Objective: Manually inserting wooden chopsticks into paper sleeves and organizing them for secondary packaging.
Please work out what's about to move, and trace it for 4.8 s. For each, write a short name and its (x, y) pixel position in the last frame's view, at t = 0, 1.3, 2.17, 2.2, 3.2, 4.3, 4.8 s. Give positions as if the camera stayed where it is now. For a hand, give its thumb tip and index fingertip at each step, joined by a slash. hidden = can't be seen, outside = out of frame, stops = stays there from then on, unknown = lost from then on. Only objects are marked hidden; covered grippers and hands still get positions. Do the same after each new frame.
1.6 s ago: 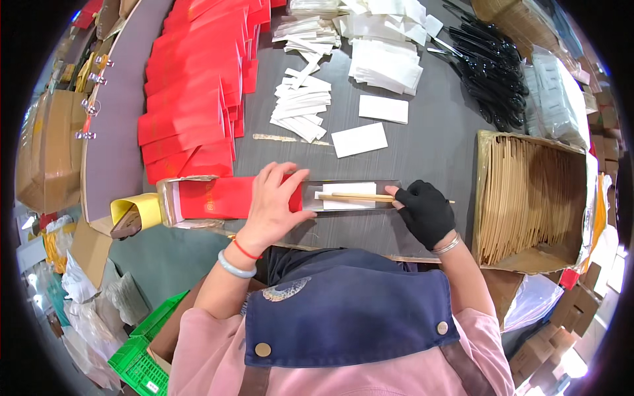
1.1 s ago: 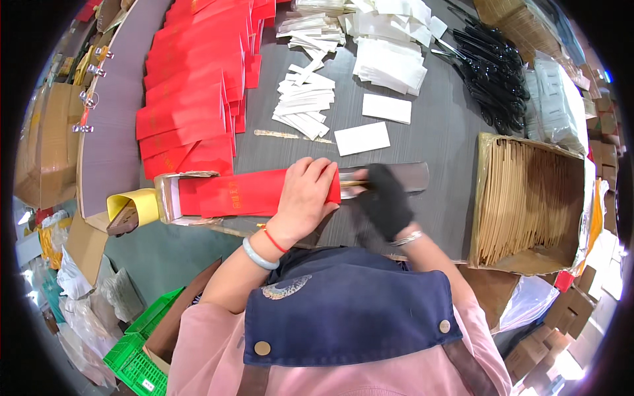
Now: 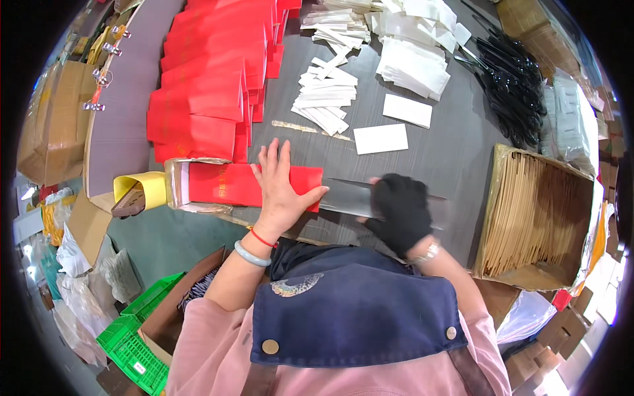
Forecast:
metal guide scoop: (381, 202) (371, 194) (387, 195) (390, 197) (367, 194) (374, 195) (374, 195)
red paper sleeve: (254, 186) (262, 184) (273, 187) (276, 186) (198, 107) stops
red paper sleeve: hidden hidden (198, 184) (198, 184) (254, 182) (246, 186) (256, 184)
pair of wooden chopsticks: hidden hidden hidden hidden hidden (539, 213) (391, 193)
folded white napkin: (380, 139) (370, 191) hidden hidden hidden hidden hidden
folded white napkin: (407, 111) (407, 111) (407, 111) (407, 111) (407, 111) (407, 122) (359, 195)
left hand: (322, 189)/(288, 144) (355, 201)/(355, 184) (343, 210)/(359, 185) (343, 209)/(358, 191) (326, 181)/(301, 134) (394, 127)/(392, 114) (338, 199)/(341, 175)
right hand: (365, 220)/(373, 182) (511, 222)/(511, 211) (362, 214)/(370, 180) (368, 217)/(376, 180) (335, 210)/(343, 174) (525, 246)/(529, 245) (429, 222)/(427, 204)

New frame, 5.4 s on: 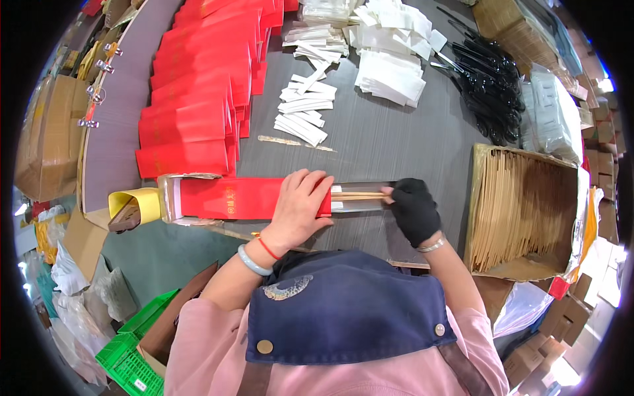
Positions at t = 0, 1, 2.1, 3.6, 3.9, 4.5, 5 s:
metal guide scoop: (357, 196) (382, 200) (354, 199) stops
red paper sleeve: (256, 198) (186, 102) stops
stack of white napkins: (389, 77) (389, 77) (374, 112) (378, 116) stops
bunch of black plastic spoons: (493, 111) (493, 111) (493, 111) (480, 99) (477, 95) (452, 108) (459, 113)
left hand: (329, 220)/(332, 180) (306, 198)/(276, 160) (291, 113)/(288, 111) (336, 168)/(336, 163) (333, 169)/(334, 164) (334, 172)/(334, 169) (334, 173)/(335, 170)
right hand: (391, 200)/(384, 184) (374, 218)/(384, 184) (380, 138)/(378, 109) (469, 122)/(482, 98) (467, 114)/(481, 92) (422, 77)/(441, 80) (477, 108)/(485, 97)

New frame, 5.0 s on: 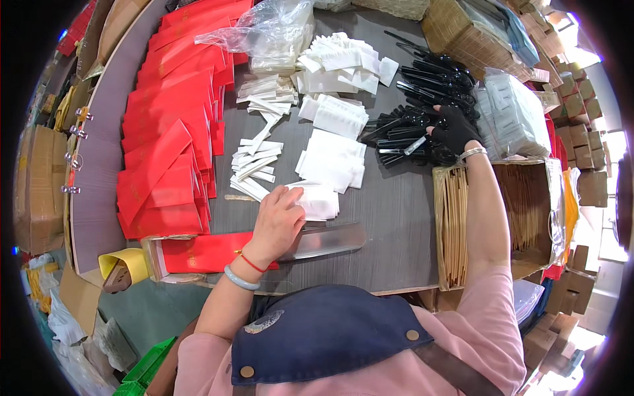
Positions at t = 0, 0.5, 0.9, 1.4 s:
bunch of black plastic spoons: (411, 139) (399, 144) stops
left hand: (299, 220)/(298, 218) (294, 221)/(291, 218) (297, 218)/(297, 205) (295, 222)/(293, 208)
right hand: (430, 129)/(437, 115) (414, 131)/(432, 124) (490, 223)/(498, 220) (490, 235)/(497, 236)

